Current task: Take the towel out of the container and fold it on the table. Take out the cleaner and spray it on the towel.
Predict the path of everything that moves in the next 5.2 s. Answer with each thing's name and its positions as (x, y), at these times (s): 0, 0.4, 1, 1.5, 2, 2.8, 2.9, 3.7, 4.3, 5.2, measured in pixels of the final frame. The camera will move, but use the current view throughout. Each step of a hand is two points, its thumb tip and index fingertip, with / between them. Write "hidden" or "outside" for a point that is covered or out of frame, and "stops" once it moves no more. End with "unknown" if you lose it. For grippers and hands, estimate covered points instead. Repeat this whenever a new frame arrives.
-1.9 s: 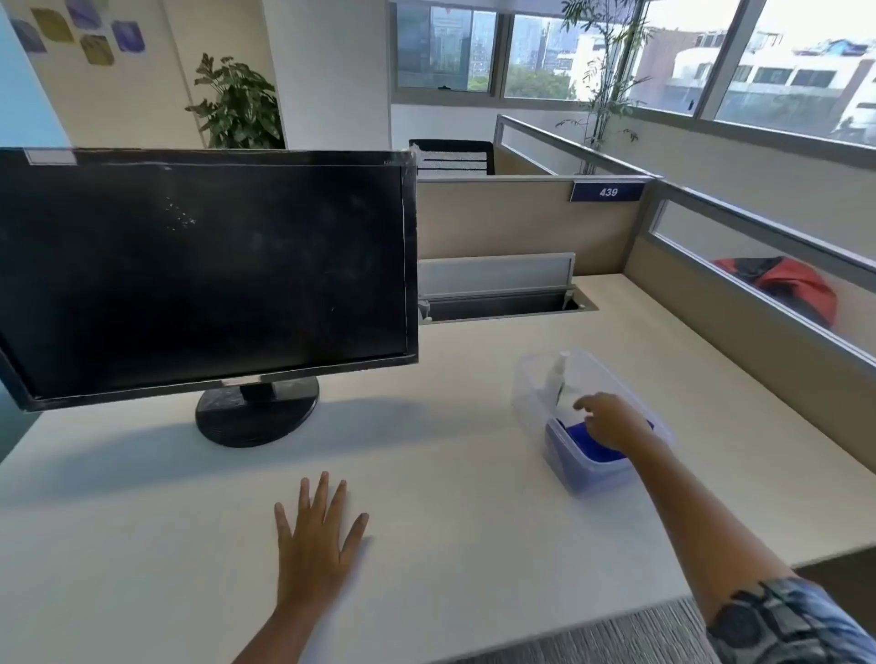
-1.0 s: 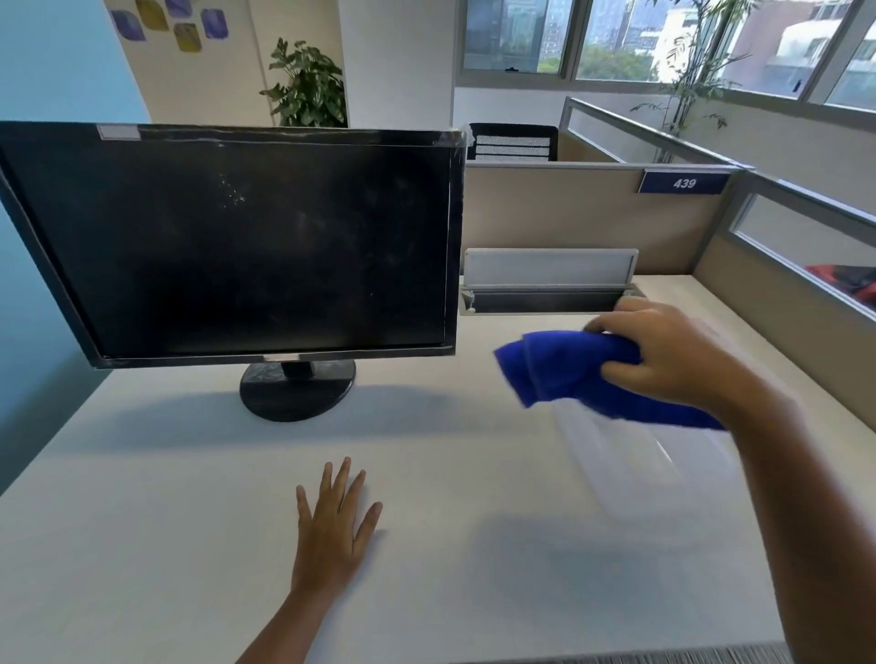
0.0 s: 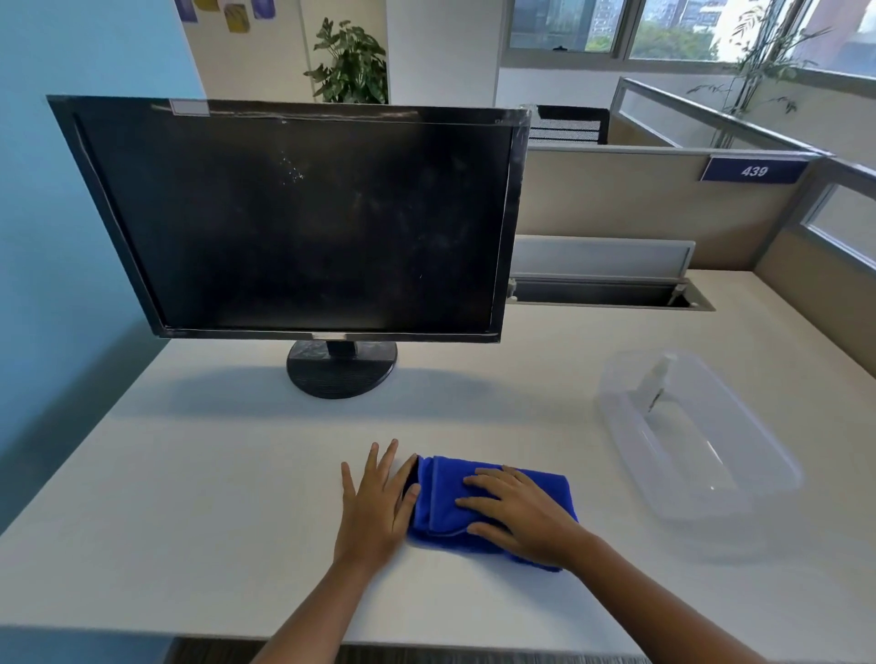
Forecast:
blue microfiber towel: (490, 509) (486, 510) (487, 483) (480, 501) stops
small white spray bottle: (653, 385) (653, 385) (653, 385) (653, 385) (610, 389) (516, 399) (499, 401) (421, 480) (418, 477) (421, 486)
small clear bottle cap: (667, 360) (667, 360) (667, 360) (667, 360) hidden hidden hidden (425, 454) (452, 392) (546, 428)
left hand: (411, 481)/(410, 454) (408, 480)/(407, 452) (425, 498)/(416, 451) (429, 499)/(422, 464) (428, 492)/(411, 462) (429, 493)/(410, 450) (430, 495)/(409, 449) stops
right hand: (469, 517)/(460, 500) (489, 500)/(472, 493) (467, 455)/(469, 436) (460, 488)/(469, 466) (630, 349)/(654, 325) (573, 341)/(571, 318) (513, 380)/(506, 359) (410, 457)/(415, 454) (432, 405)/(430, 396) (547, 430)/(567, 409)

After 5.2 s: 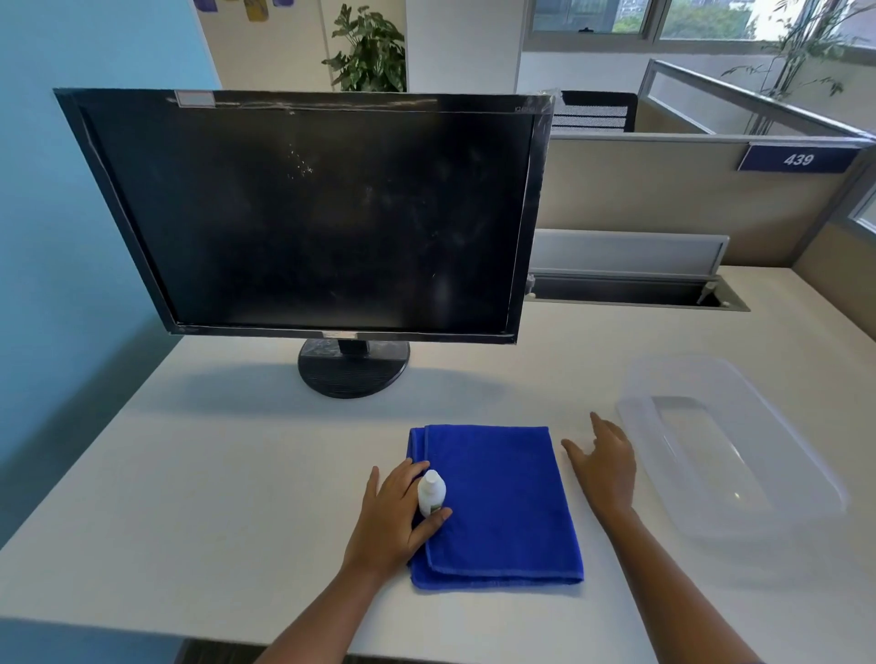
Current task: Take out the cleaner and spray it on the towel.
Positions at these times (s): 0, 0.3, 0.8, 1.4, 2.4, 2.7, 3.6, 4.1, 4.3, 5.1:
small white spray bottle: (431, 494) (430, 491) (478, 484) (493, 524) (490, 521) (474, 513) (471, 497) (482, 533) (512, 547) (510, 500)
small clear bottle cap: (564, 438) (583, 443) stops
left hand: (447, 502)/(432, 468) (445, 501)/(434, 465) (453, 521)/(432, 470) (452, 520)/(431, 486) (442, 512)/(430, 477) (440, 510)/(427, 477) (426, 488)/(414, 476) stops
right hand: (565, 438)/(587, 417) (418, 512)/(420, 452) (501, 446)/(488, 438) (495, 456)/(474, 462) (478, 447)/(467, 472) (470, 446)/(454, 471) (449, 433)/(445, 467) (448, 470)/(450, 510) (479, 484)/(483, 521) (489, 438)/(488, 471)

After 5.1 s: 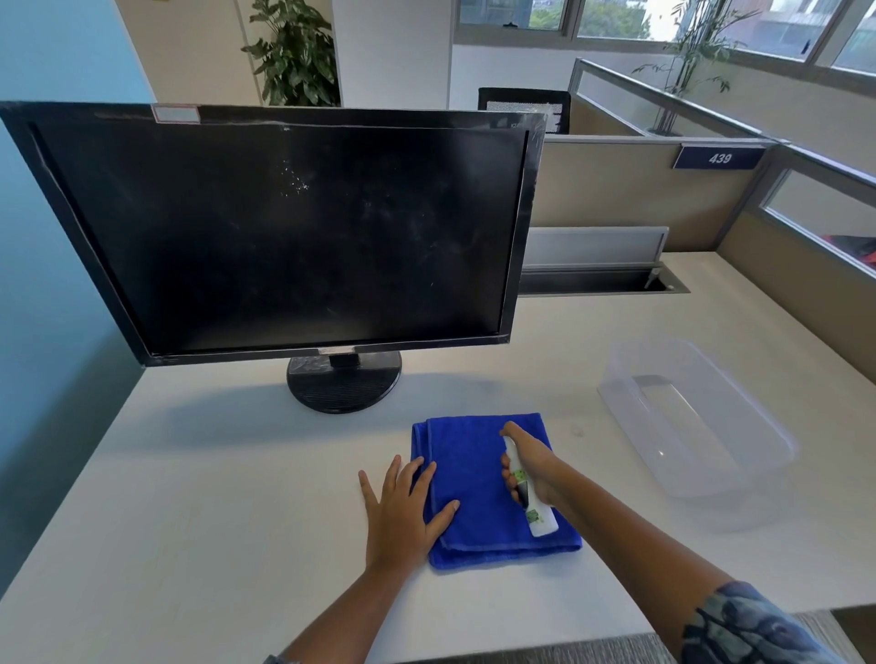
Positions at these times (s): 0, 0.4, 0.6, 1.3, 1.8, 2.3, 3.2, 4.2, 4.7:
small white spray bottle: (528, 490) (512, 489) (510, 501) (523, 524) (559, 506) (549, 474) (609, 442) stops
right hand: (501, 435)/(507, 467) (482, 438)/(488, 464) (475, 449)/(482, 480) (483, 471)/(495, 502) (524, 456)/(534, 485) (520, 419)/(526, 444) (593, 436)/(615, 424) (585, 425)/(639, 417) (479, 508)/(536, 421)

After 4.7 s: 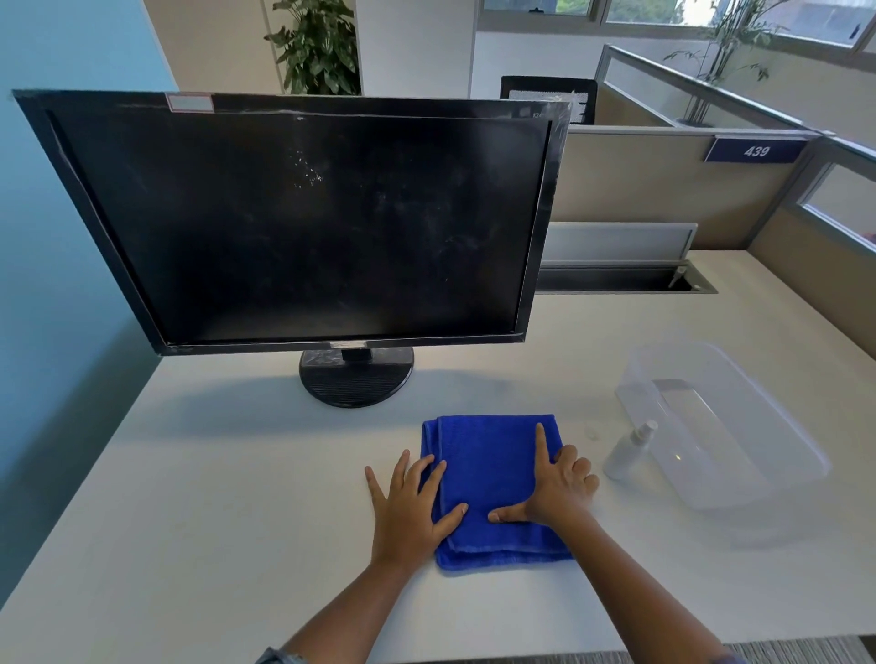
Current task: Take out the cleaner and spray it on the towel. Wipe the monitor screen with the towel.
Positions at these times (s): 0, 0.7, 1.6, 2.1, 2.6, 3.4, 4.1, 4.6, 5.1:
blue microfiber towel: (502, 490) (510, 488) (559, 373) (309, 237) (285, 251) (269, 247) (318, 213) (182, 207) (233, 324)
left hand: (463, 498)/(441, 477) (465, 500)/(442, 475) (335, 411)/(313, 376) (119, 109)/(84, 57) (142, 123)/(135, 74) (120, 112)/(132, 83) (93, 99)/(129, 88) (63, 86)/(129, 87) (45, 74)/(121, 81)
right hand: (488, 510)/(549, 423) (520, 451)/(525, 451) (564, 348)/(534, 362) (278, 249)/(272, 195) (253, 250)/(277, 205) (225, 234)/(273, 202) (278, 161)/(355, 152) (74, 202)/(123, 152) (168, 360)/(179, 310)

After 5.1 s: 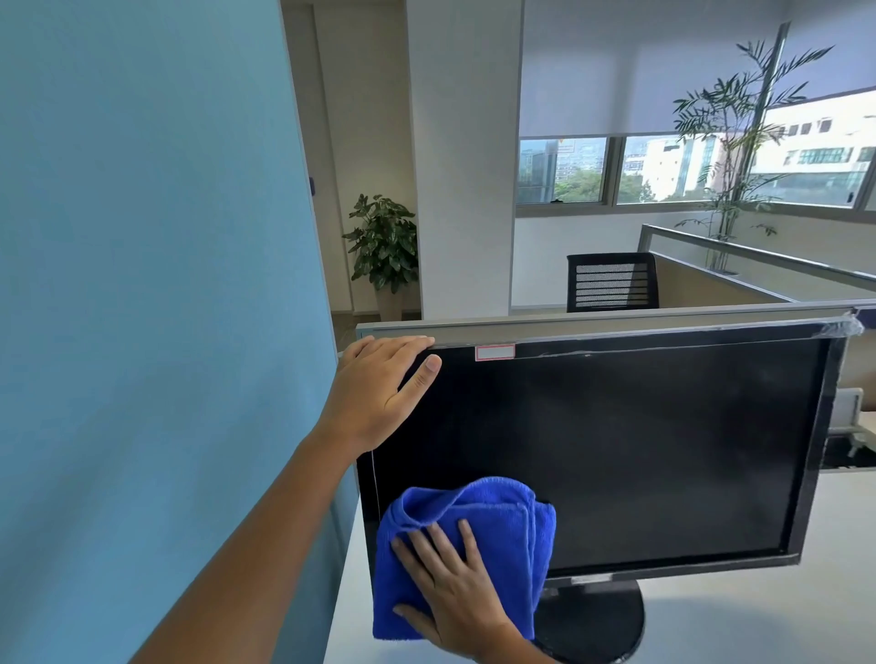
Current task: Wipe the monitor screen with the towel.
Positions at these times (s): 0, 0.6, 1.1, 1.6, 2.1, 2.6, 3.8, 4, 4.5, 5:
blue microfiber towel: (463, 559) (496, 440) (695, 435) (572, 441) (465, 531) (502, 593) (670, 431) (754, 432) (752, 540) (696, 515)
left hand: (433, 354)/(434, 336) (439, 361)/(435, 340) (451, 371)/(435, 339) (444, 366)/(433, 340) (447, 372)/(431, 341) (460, 390)/(429, 344) (466, 383)/(428, 343) stops
right hand: (400, 615)/(403, 543) (429, 449)/(451, 388) (663, 392)/(723, 371) (480, 420)/(563, 372) (402, 582)/(406, 512) (462, 653)/(446, 596) (604, 418)/(639, 370) (695, 401)/(736, 367) (708, 502)/(761, 482) (610, 477)/(689, 449)

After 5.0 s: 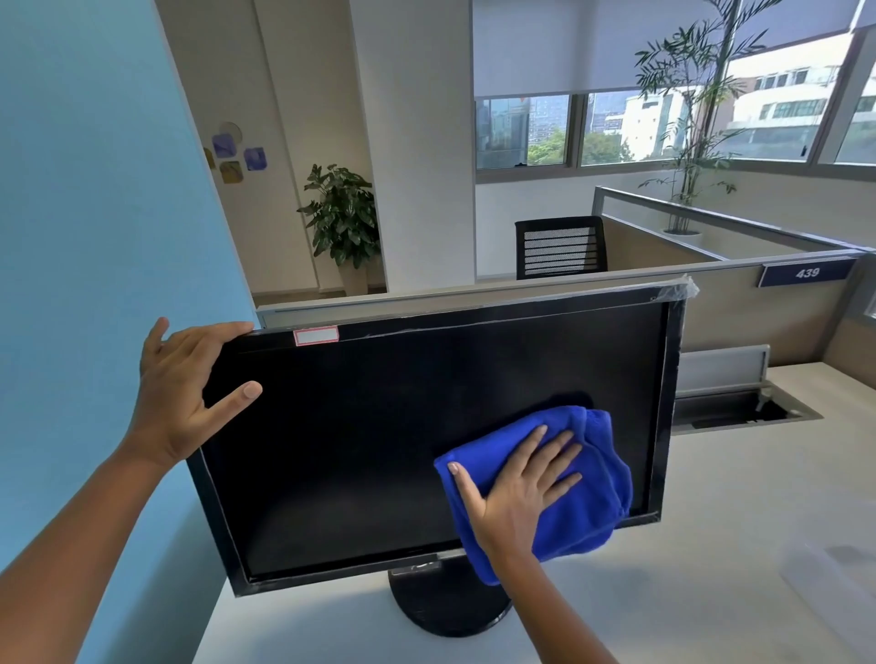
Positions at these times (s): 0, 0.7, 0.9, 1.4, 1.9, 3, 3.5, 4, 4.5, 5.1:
blue microfiber towel: (538, 489) (393, 521) (349, 540) (355, 596) (551, 590) (429, 491) (329, 460) (441, 413) (586, 415) (439, 440)
right hand: (457, 456)/(543, 422) (304, 576)/(328, 501) (283, 616)/(283, 537) outside/(297, 622) (497, 603)/(512, 571) (358, 482)/(404, 435) (259, 482)/(244, 430) (368, 418)/(395, 361) (530, 376)/(603, 345) (334, 472)/(404, 382)

